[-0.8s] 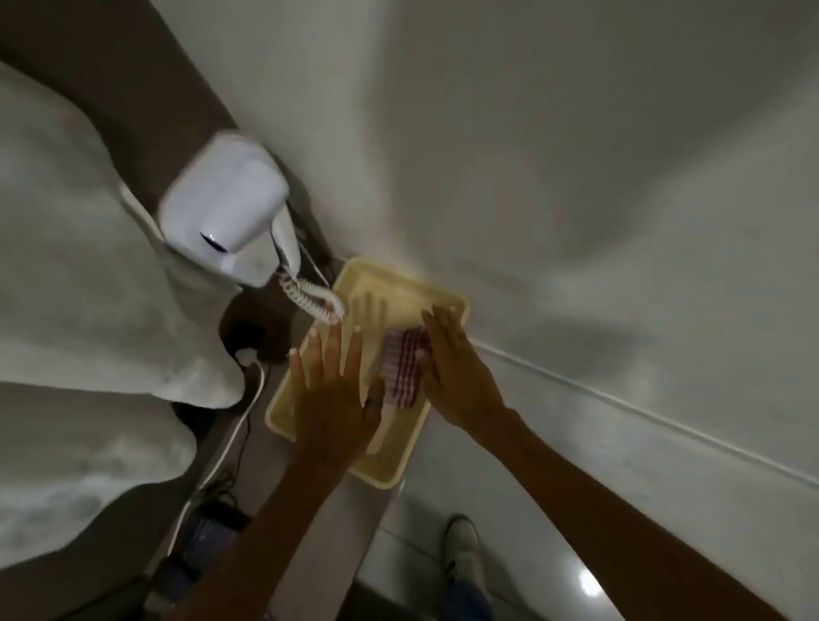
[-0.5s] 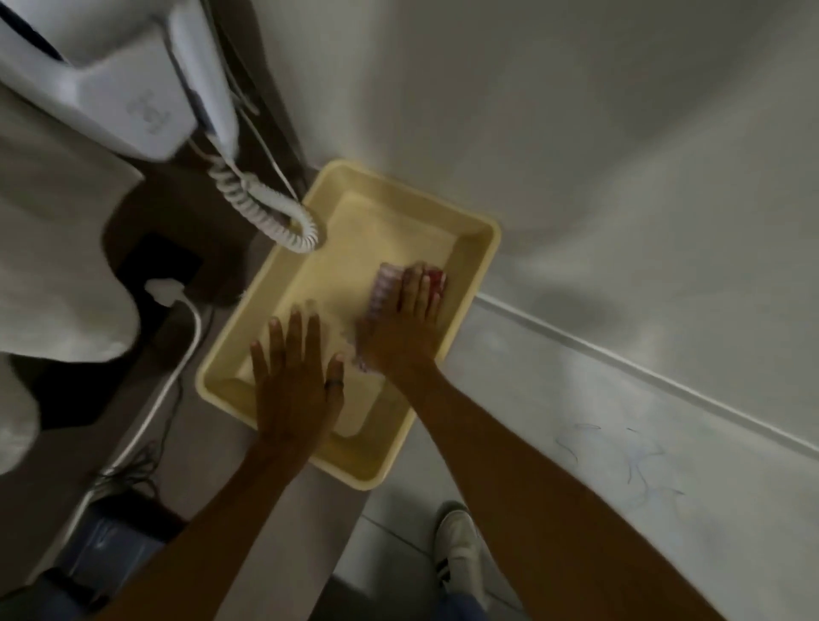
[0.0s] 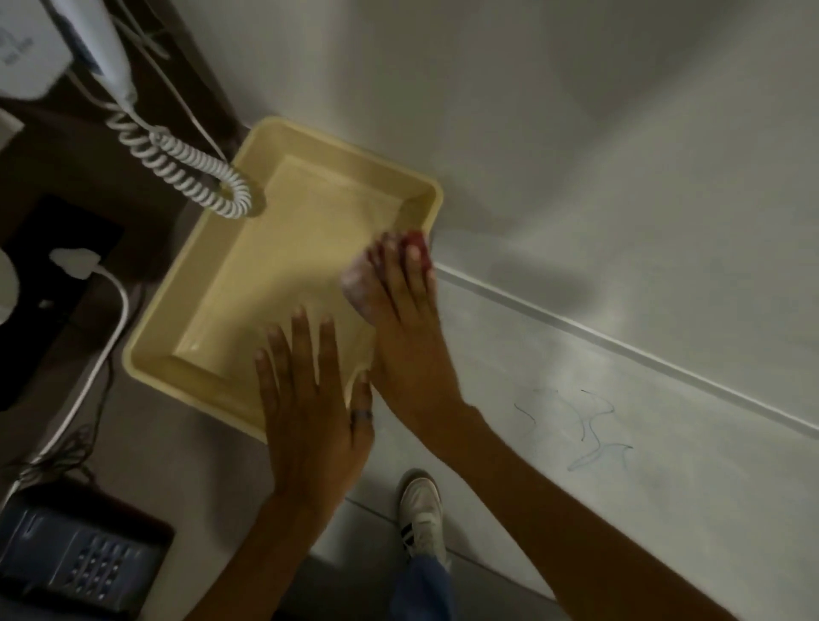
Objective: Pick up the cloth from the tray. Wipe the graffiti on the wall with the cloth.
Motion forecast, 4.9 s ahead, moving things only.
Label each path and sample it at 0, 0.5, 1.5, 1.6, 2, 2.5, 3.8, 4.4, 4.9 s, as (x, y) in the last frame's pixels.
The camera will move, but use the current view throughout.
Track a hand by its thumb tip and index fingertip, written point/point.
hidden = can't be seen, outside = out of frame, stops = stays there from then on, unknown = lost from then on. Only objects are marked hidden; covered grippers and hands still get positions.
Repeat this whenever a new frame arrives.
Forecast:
red and white checkered cloth: (388, 282) (574, 507) (634, 420) (629, 429) (593, 490) (614, 399) (583, 405) (557, 394) (513, 471)
left hand: (357, 371)/(315, 320) (505, 496)/(488, 447) (499, 411)/(490, 383) stops
right hand: (387, 331)/(376, 258) (578, 554)/(567, 493) (612, 414)/(633, 396) (605, 424)/(628, 407) (569, 491)/(589, 473) (592, 393)/(613, 376) (563, 407)/(578, 386) (537, 397)/(552, 375) (496, 483)/(506, 458)

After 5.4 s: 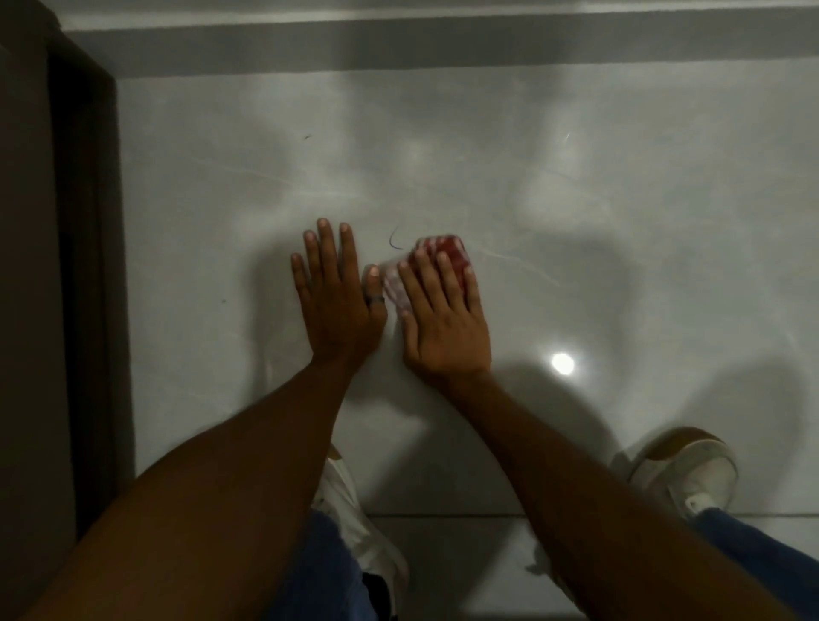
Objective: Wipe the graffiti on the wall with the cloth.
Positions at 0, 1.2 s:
red and white checkered cloth: (429, 278) (355, 261)
left hand: (366, 266)/(334, 225) (169, 196)/(313, 308)
right hand: (404, 308)/(409, 259) (355, 302)/(288, 164)

